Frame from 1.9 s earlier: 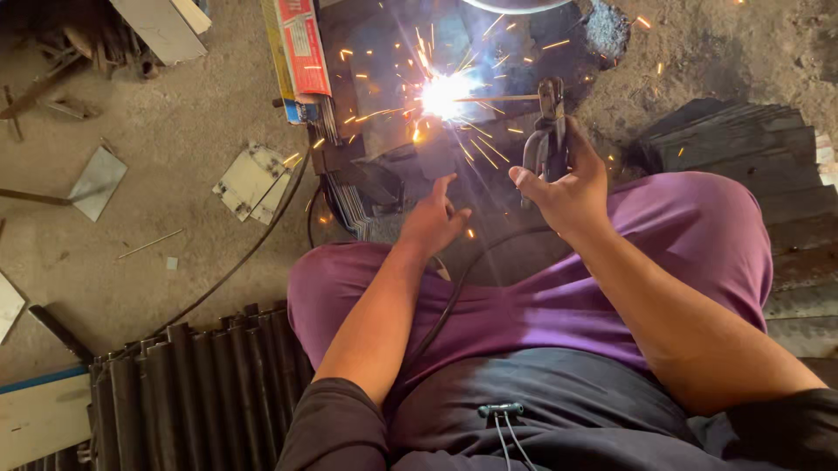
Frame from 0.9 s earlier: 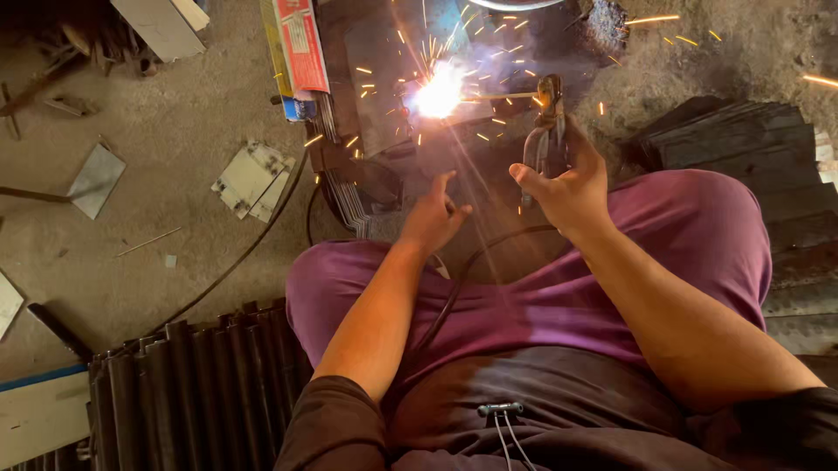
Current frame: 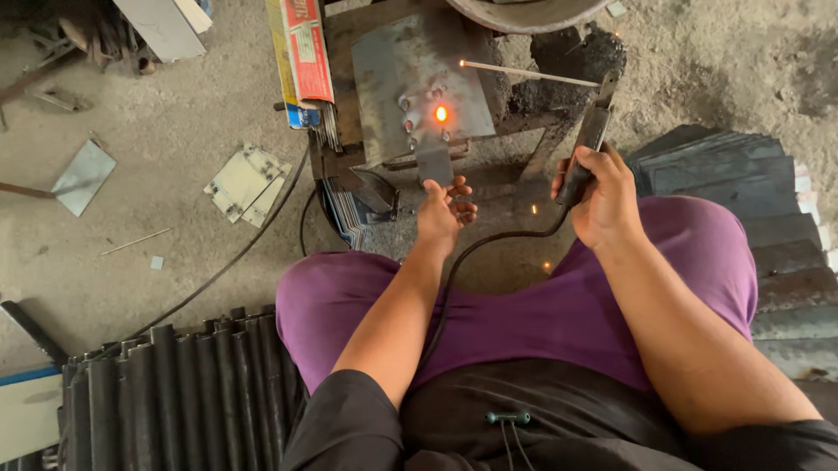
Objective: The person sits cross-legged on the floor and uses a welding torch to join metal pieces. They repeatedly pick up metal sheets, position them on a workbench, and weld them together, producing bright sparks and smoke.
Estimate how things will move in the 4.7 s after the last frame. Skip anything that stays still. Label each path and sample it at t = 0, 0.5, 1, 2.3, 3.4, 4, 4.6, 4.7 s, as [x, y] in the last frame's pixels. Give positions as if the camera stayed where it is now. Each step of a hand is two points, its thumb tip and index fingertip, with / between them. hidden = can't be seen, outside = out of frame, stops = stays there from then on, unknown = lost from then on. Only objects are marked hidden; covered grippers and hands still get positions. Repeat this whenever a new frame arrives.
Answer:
welding electrode holder with rod and cable: [592, 131] [587, 114] [548, 132] [540, 110] [534, 116] [532, 114] stops
curved steel plate with attached bracket: [422, 89] [432, 114] [449, 139] [447, 108] stops
left hand: [426, 180]/[461, 183] [401, 208]/[423, 213] [356, 173]/[372, 195] [360, 178]/[362, 183] [359, 175]/[365, 174] [360, 177]/[363, 177] [359, 175]/[364, 175] [368, 179]/[371, 185]
right hand: [586, 151]/[581, 157] [580, 149]/[589, 116] [538, 186]/[572, 126] [524, 151]/[538, 112] [524, 152]/[527, 121] [519, 153]/[529, 117] stops

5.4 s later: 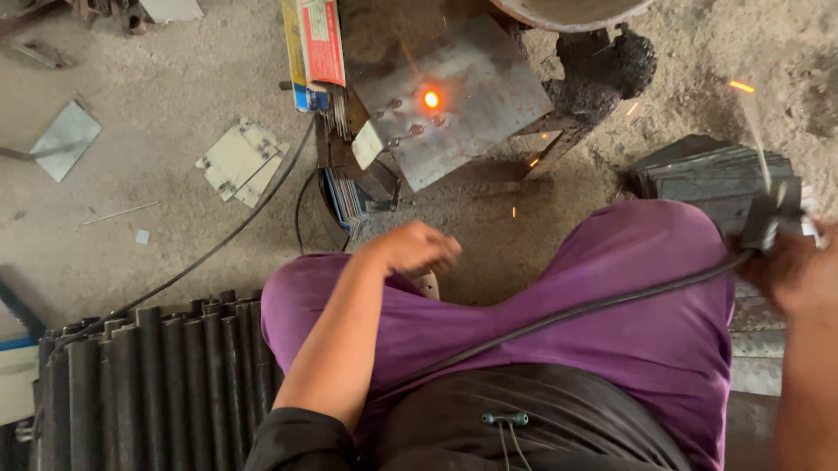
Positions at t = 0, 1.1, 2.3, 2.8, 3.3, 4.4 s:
welding electrode holder with rod and cable: [767, 220] hidden outside stops
curved steel plate with attached bracket: [453, 102] [497, 99] outside outside outside hidden
left hand: [456, 249]/[453, 256] [404, 78]/[425, 87] [500, 70]/[519, 101] [517, 78]/[552, 104] [469, 86]/[475, 102] [400, 241]/[396, 251]
right hand: [821, 219]/[752, 219] [685, 154]/[660, 155] outside outside/[827, 410] [817, 401]/[792, 388] [607, 253]/[602, 240]

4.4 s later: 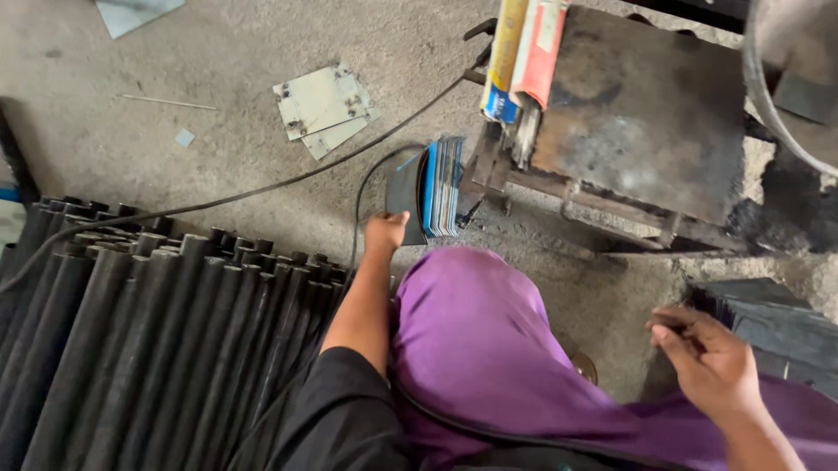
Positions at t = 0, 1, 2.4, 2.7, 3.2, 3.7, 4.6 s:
curved blue-gray steel plate: [407, 199] [407, 204] [636, 125] [638, 132] [645, 135] [648, 123] [648, 123]
dark bent metal strip: [805, 98] [805, 98] outside outside outside [682, 209] [639, 190]
left hand: [406, 212]/[396, 219] [386, 213]/[375, 205] [640, 202]/[674, 186] [644, 208]/[677, 190] [649, 218]/[681, 191] [655, 226]/[651, 222] [621, 214]/[622, 201]
right hand: [661, 331]/[659, 315] [659, 322]/[657, 304] outside [799, 52]/[830, 41] outside [682, 268]/[712, 227] outside/[827, 447]

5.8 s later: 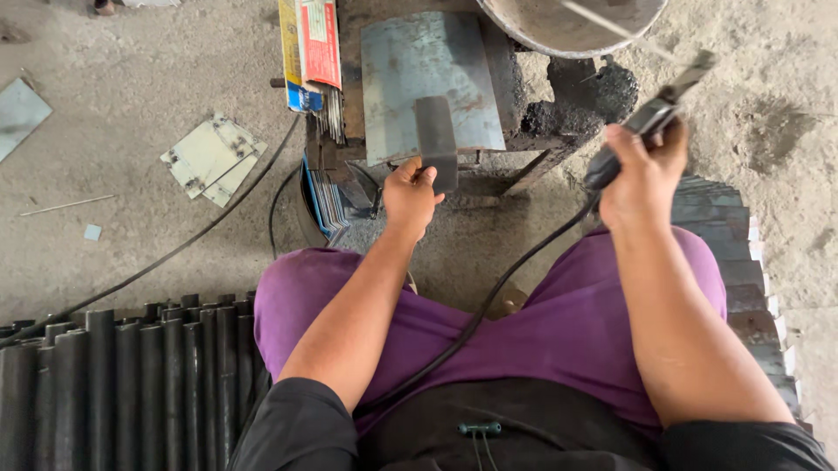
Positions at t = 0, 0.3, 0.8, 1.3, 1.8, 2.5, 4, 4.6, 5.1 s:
welding electrode holder with rod and cable: [642, 126] [594, 128] [579, 134] [564, 137] [545, 149] [553, 146] [551, 147] stops
right hand: [616, 125]/[658, 100] [557, 150]/[602, 118] [540, 160]/[587, 118] [528, 167]/[568, 118] [513, 178]/[557, 129] [518, 175]/[563, 127] [512, 177]/[535, 143] [510, 174]/[535, 136] [512, 173]/[533, 144]

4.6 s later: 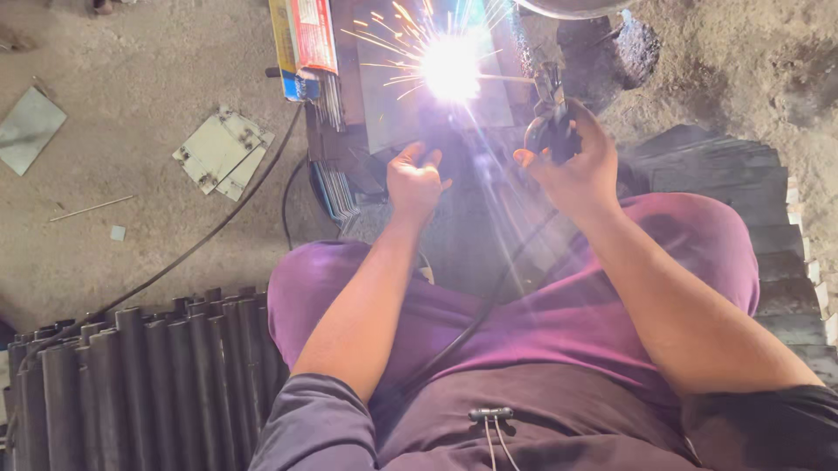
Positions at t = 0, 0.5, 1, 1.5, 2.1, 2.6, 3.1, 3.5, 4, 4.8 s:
welding electrode holder with rod and cable: [553, 120] [553, 121] [559, 122] [562, 114] [637, 105] [458, 249] [431, 239] [432, 228] stops
curved blue-gray steel plate: [429, 73] [429, 73] [429, 73] [429, 73] [429, 73] [450, 74] [464, 68] [463, 70] [468, 66] [481, 61]
dark bent metal strip: [441, 131] [441, 132] [441, 129] [444, 128] [447, 121] [471, 128] [488, 119] [487, 129] [491, 130] hidden
left hand: [437, 155]/[429, 142] [437, 154]/[432, 143] [438, 152]/[436, 144] [439, 152]/[429, 141] [446, 159]/[434, 163] [467, 179]/[471, 187] [481, 169]/[493, 174] [478, 173]/[489, 178] [480, 169]/[492, 173] [479, 168]/[491, 170]
right hand: [519, 156]/[545, 113] [522, 154]/[543, 121] [525, 150]/[548, 120] [531, 149]/[549, 111] [630, 106]/[626, 94] [460, 271]/[466, 214] [435, 262]/[434, 215] [436, 252]/[433, 202] [439, 251]/[436, 201] [434, 247]/[437, 195]

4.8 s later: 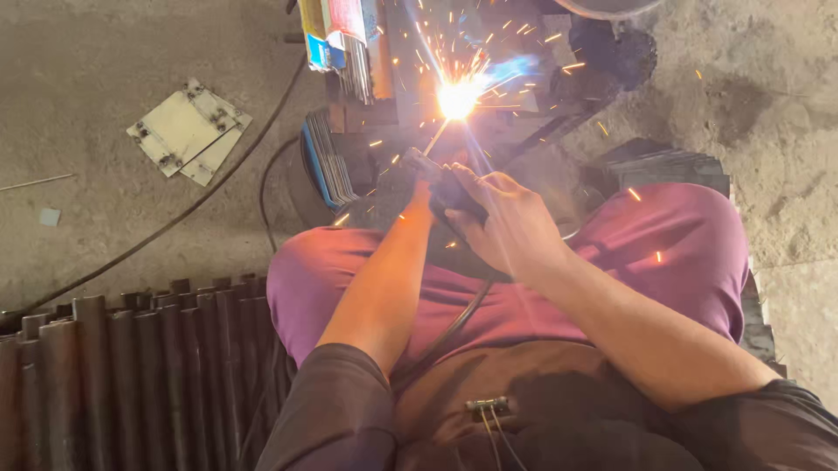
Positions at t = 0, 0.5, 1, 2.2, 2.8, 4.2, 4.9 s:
welding electrode holder with rod and cable: [448, 190] [456, 187] [459, 185] [577, 152] [543, 158] [534, 163] [533, 161]
curved blue-gray steel plate: [465, 55] [457, 58] [453, 61] [440, 63] [436, 60] [430, 61] [432, 67]
dark bent metal strip: hidden hidden hidden [429, 119] [412, 120] stops
left hand: [451, 160]/[462, 163] [441, 158]/[453, 159] [432, 158]/[438, 151] [446, 169]/[418, 182] [435, 166]/[401, 180] [431, 167]/[398, 177] [432, 169]/[396, 184]
right hand: [449, 214]/[454, 163] [453, 217]/[459, 164] [456, 216]/[465, 167] [558, 159]/[568, 148] [522, 178]/[536, 149] [514, 185]/[528, 156] [509, 183]/[537, 146]

